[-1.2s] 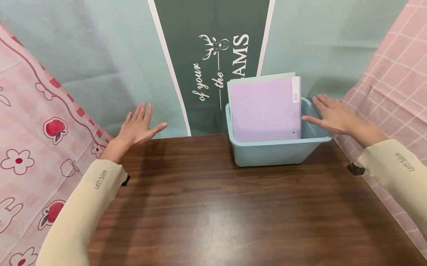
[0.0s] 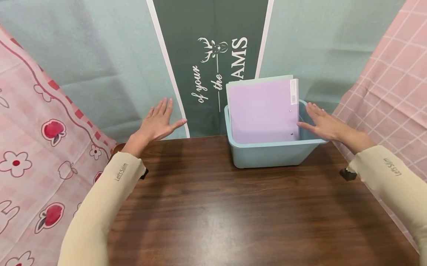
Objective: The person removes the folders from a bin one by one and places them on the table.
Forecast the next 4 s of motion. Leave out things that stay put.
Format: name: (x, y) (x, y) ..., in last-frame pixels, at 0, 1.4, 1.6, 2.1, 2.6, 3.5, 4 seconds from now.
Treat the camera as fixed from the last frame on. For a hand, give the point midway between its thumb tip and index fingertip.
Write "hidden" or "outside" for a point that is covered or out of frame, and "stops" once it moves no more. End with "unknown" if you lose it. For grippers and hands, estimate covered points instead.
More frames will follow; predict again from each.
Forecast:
left hand: (181, 108) (216, 101) (220, 100) (233, 97) (240, 94) (247, 95) (249, 96)

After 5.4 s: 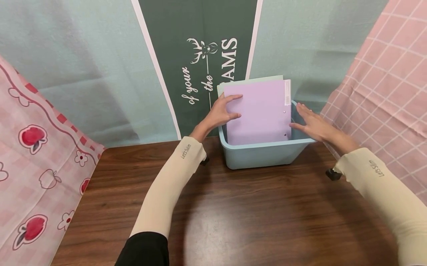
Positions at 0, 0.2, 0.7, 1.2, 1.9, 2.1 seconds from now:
purple folder: (258, 113) (259, 113) (260, 113) (261, 112) (254, 106) (253, 101)
left hand: (246, 104) (247, 110) (248, 114) (249, 111) (241, 101) (240, 97)

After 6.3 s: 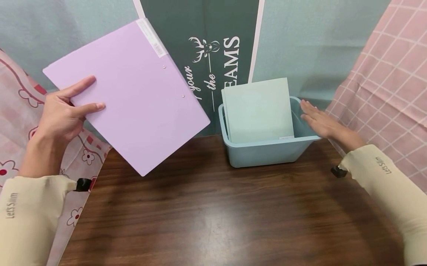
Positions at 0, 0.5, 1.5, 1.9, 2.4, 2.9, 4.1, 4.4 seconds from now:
purple folder: (128, 95) (123, 114) (130, 153) (130, 161) (133, 166) (125, 169) (121, 171) (120, 173)
left hand: (98, 91) (92, 103) (106, 133) (108, 141) (113, 148) (111, 148) (106, 152) (106, 154)

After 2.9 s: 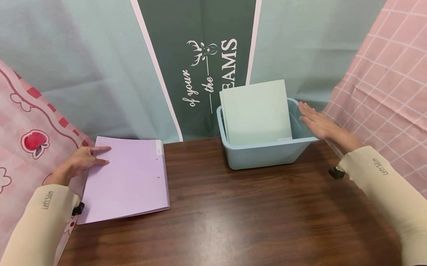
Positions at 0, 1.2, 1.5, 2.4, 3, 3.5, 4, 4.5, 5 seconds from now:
purple folder: (126, 178) (121, 160) (120, 167) (128, 180) (137, 186) stops
left hand: (109, 157) (104, 161) (103, 163) (103, 170) (104, 166) (110, 153) (121, 144) (133, 138) (143, 134)

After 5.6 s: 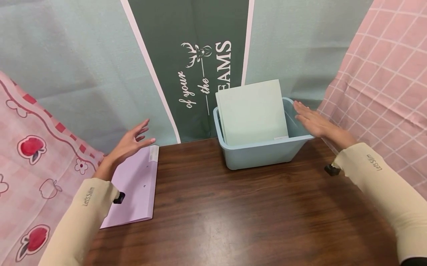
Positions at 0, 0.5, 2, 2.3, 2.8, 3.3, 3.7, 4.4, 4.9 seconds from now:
left hand: (153, 130) (166, 127) (201, 105) (207, 104) (214, 101) (219, 99) (225, 98) (231, 96) (242, 101)

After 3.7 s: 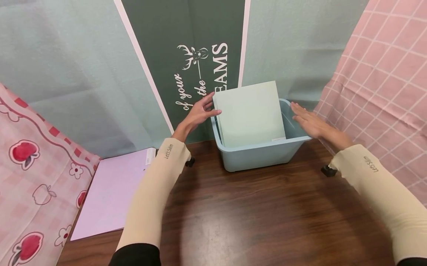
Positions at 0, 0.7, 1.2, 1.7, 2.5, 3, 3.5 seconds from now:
pale green folder: (250, 116) (252, 115) (253, 115) (255, 114) (252, 111) (247, 109) (243, 104)
left hand: (222, 100) (228, 98) (239, 103) (244, 107) (241, 107) (237, 104) (230, 99)

